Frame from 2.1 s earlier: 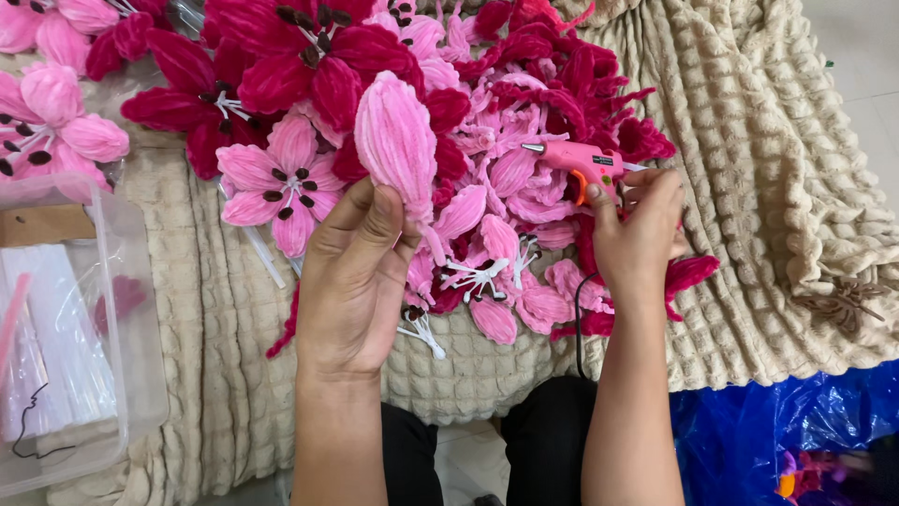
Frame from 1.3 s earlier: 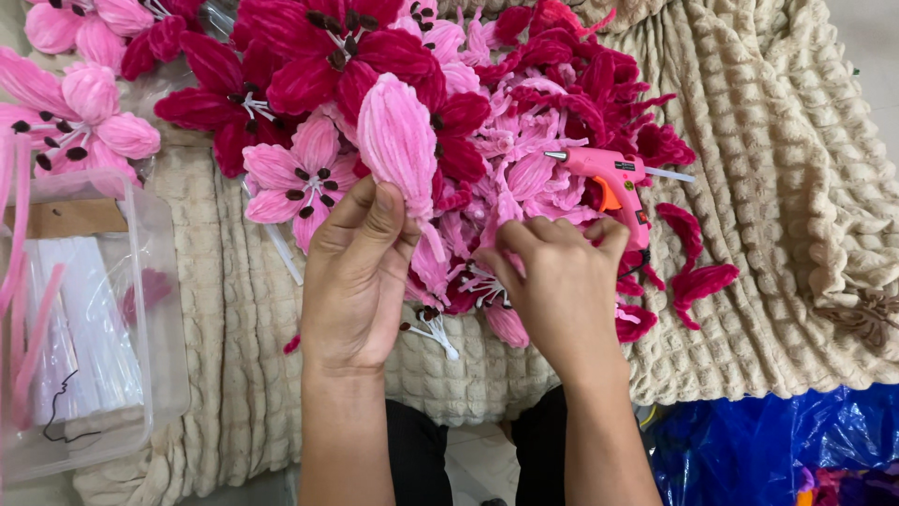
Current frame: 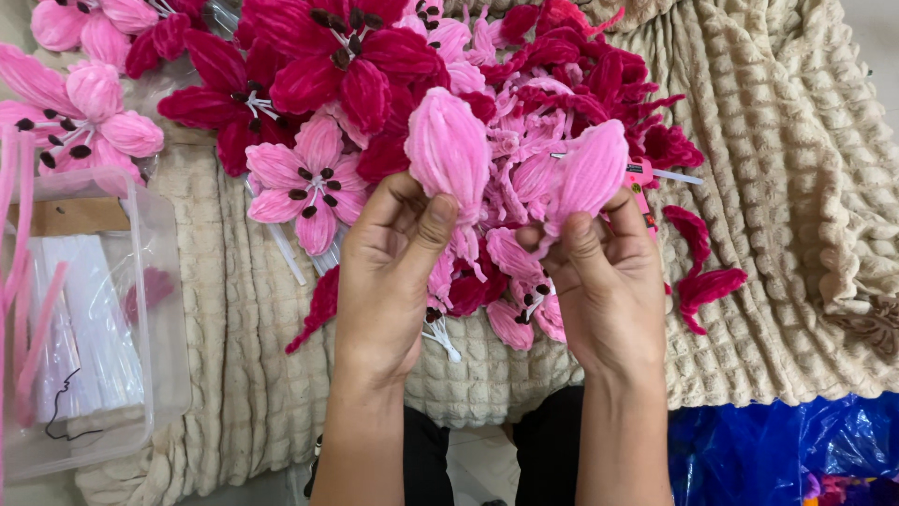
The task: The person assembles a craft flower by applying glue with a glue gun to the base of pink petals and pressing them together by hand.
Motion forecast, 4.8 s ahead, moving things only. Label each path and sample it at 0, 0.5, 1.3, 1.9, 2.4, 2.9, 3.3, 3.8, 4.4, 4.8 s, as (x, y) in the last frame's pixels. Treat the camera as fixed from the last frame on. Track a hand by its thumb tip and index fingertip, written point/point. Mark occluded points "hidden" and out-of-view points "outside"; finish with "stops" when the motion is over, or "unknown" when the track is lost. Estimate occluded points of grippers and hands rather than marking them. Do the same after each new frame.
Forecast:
pink pipe-cleaner petal: (448, 150) (490, 159) (508, 166) (517, 162) (515, 162) (513, 168) (512, 169) (519, 172) (515, 169) (512, 169)
pink pipe-cleaner petal: (589, 174) (597, 177) (607, 194) (617, 195) (617, 194) (617, 193) (612, 197) (617, 193) (611, 193) (607, 195)
left hand: (451, 207)/(441, 189) (484, 217)/(473, 197) (500, 222)/(497, 197) (515, 230)/(504, 193) (526, 231)/(515, 223) (528, 234)/(520, 219) (524, 232)/(517, 217) (530, 235)/(527, 216) (527, 233)/(520, 215) (523, 234)/(516, 219)
right hand: (573, 219)/(576, 188) (545, 238)/(572, 186) (538, 247)/(572, 211) (540, 242)/(582, 192) (545, 240)/(582, 213) (546, 237)/(581, 221) (540, 239)/(572, 216) (547, 236)/(573, 214) (541, 239)/(567, 217) (539, 240)/(565, 221)

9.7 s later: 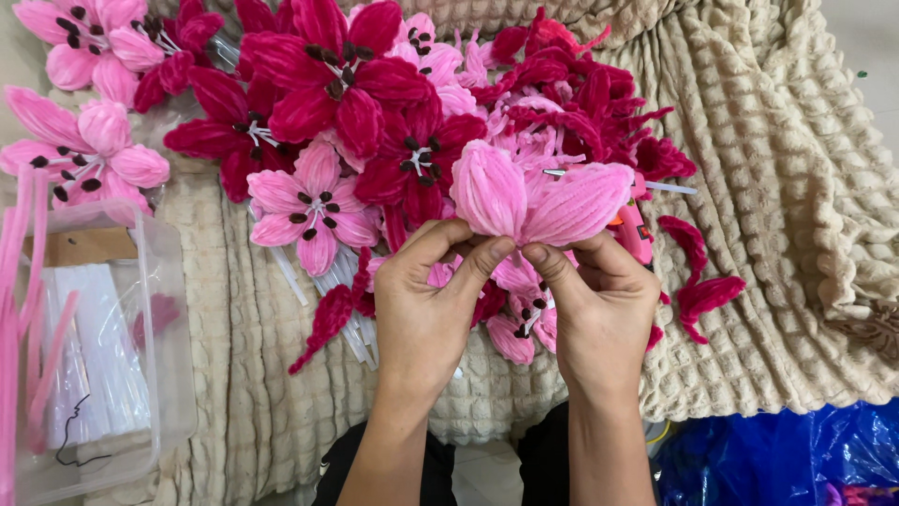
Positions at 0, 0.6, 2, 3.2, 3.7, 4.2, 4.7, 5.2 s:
pink pipe-cleaner petal: (489, 190) (491, 189) (522, 171) (495, 188) stops
pink pipe-cleaner petal: (579, 204) (580, 205) (600, 192) (582, 200) stops
left hand: (510, 247)/(501, 228) (511, 246)/(507, 226) (492, 266)/(514, 217) (512, 244)/(504, 232) stops
right hand: (524, 249)/(541, 227) (527, 248)/(545, 219) (549, 237)/(559, 228) (531, 247)/(541, 230) stops

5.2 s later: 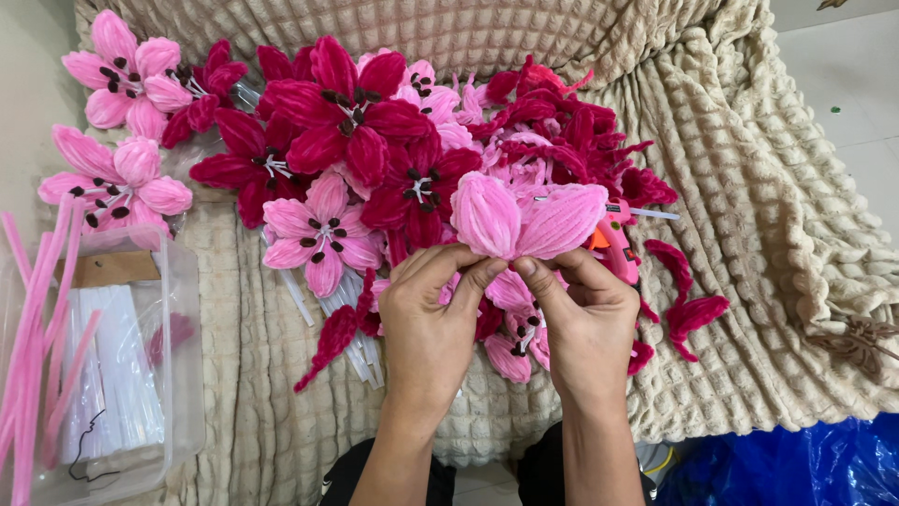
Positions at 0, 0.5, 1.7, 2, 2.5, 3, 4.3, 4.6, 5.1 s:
pink hot glue gun: (614, 231) (614, 231) (614, 231) (614, 231) (614, 231) (597, 210) (607, 271) (596, 271) (588, 276)
pink pipe-cleaner petal: (486, 215) (486, 215) (441, 203) (435, 200) (411, 199) stops
pink pipe-cleaner petal: (562, 221) (562, 221) (508, 197) (485, 188) (480, 179) (484, 176) (465, 170) (474, 171) (475, 172)
left hand: (507, 265)/(495, 259) (505, 264)/(498, 258) (461, 247)/(447, 231) (442, 243)/(425, 236) (442, 241)/(442, 234) (443, 239)/(443, 236) (428, 245)/(428, 234) (435, 244)/(432, 240) (435, 246)/(430, 246)
right hand: (517, 263)/(524, 254) (517, 266)/(526, 252) (549, 261)/(553, 243) (502, 306)/(522, 296) (521, 306)/(532, 297) (617, 237)/(640, 238) (601, 298)/(612, 253) (587, 296)/(588, 265) (578, 296)/(585, 273)

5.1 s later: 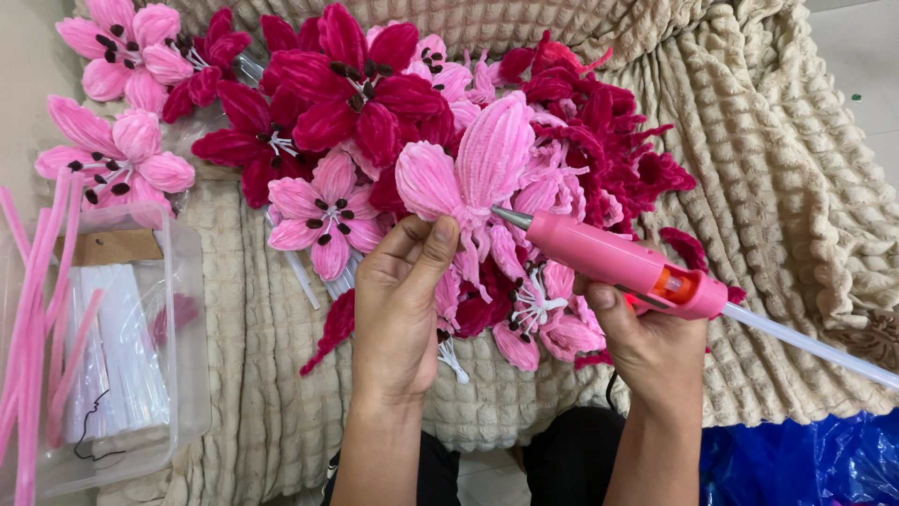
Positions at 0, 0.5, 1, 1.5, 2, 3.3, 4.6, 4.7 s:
pink hot glue gun: (622, 264) (610, 272) (633, 263) (655, 257) (638, 265) (637, 195) (653, 245) (653, 245)
left hand: (450, 229)/(445, 230) (447, 228)/(445, 225) (457, 230)/(454, 231) (461, 231)/(455, 227) (457, 231)/(451, 231) (449, 230)/(443, 220) (456, 224)/(449, 214) (460, 222)/(453, 212)
right hand: (598, 285)/(604, 260) (588, 293)/(590, 272) (604, 282)/(613, 259) (627, 277)/(630, 257) (611, 288)/(627, 256) (639, 224)/(644, 235) (560, 228)/(548, 222) (576, 231)/(569, 211)

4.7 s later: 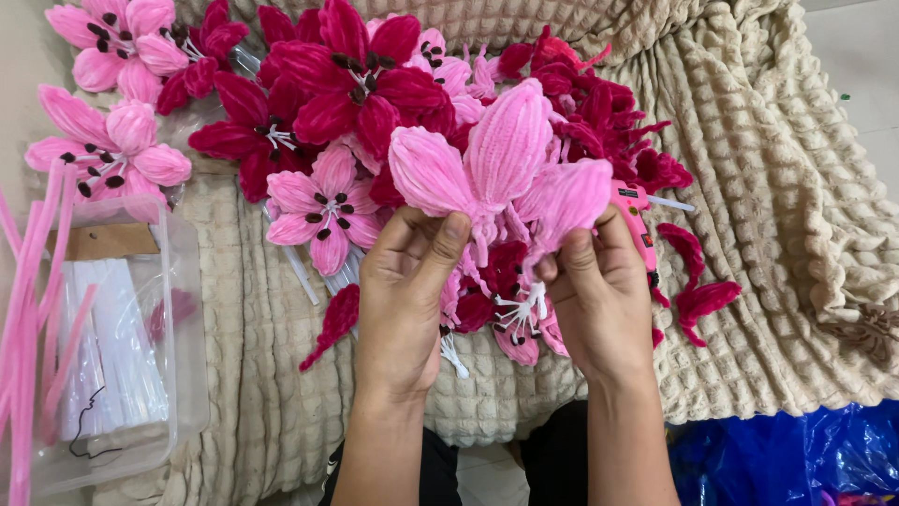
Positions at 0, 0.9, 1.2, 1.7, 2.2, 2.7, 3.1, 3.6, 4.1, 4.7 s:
pink pipe-cleaner petal: (430, 173) (468, 188) (473, 191) (471, 196) (466, 204) (458, 210) (452, 216) stops
pink pipe-cleaner petal: (508, 143) (548, 159) (554, 160) (552, 169) (545, 171) (538, 176) (529, 178) (529, 182) (532, 184) (525, 190)
pink pipe-cleaner petal: (570, 200) (618, 205) (618, 209) (615, 210) (609, 210) (605, 214) (601, 216) (602, 220) (596, 235) (599, 229)
left hand: (461, 217)/(454, 207) (511, 229)/(492, 201) (516, 233)/(494, 200) (517, 240)/(492, 199) (515, 242)/(486, 203) (521, 249)/(498, 217) (530, 235)/(514, 203) (536, 241)/(523, 214) (525, 248)/(512, 219) (517, 252)/(512, 229)
right hand: (577, 226)/(569, 206) (569, 230)/(590, 219) (563, 236)/(587, 230) (556, 237)/(584, 230) (556, 240)/(578, 234) (549, 239)/(575, 226) (545, 242)/(572, 229) (540, 246)/(573, 229) (531, 265)/(547, 243) (538, 270)/(554, 249)

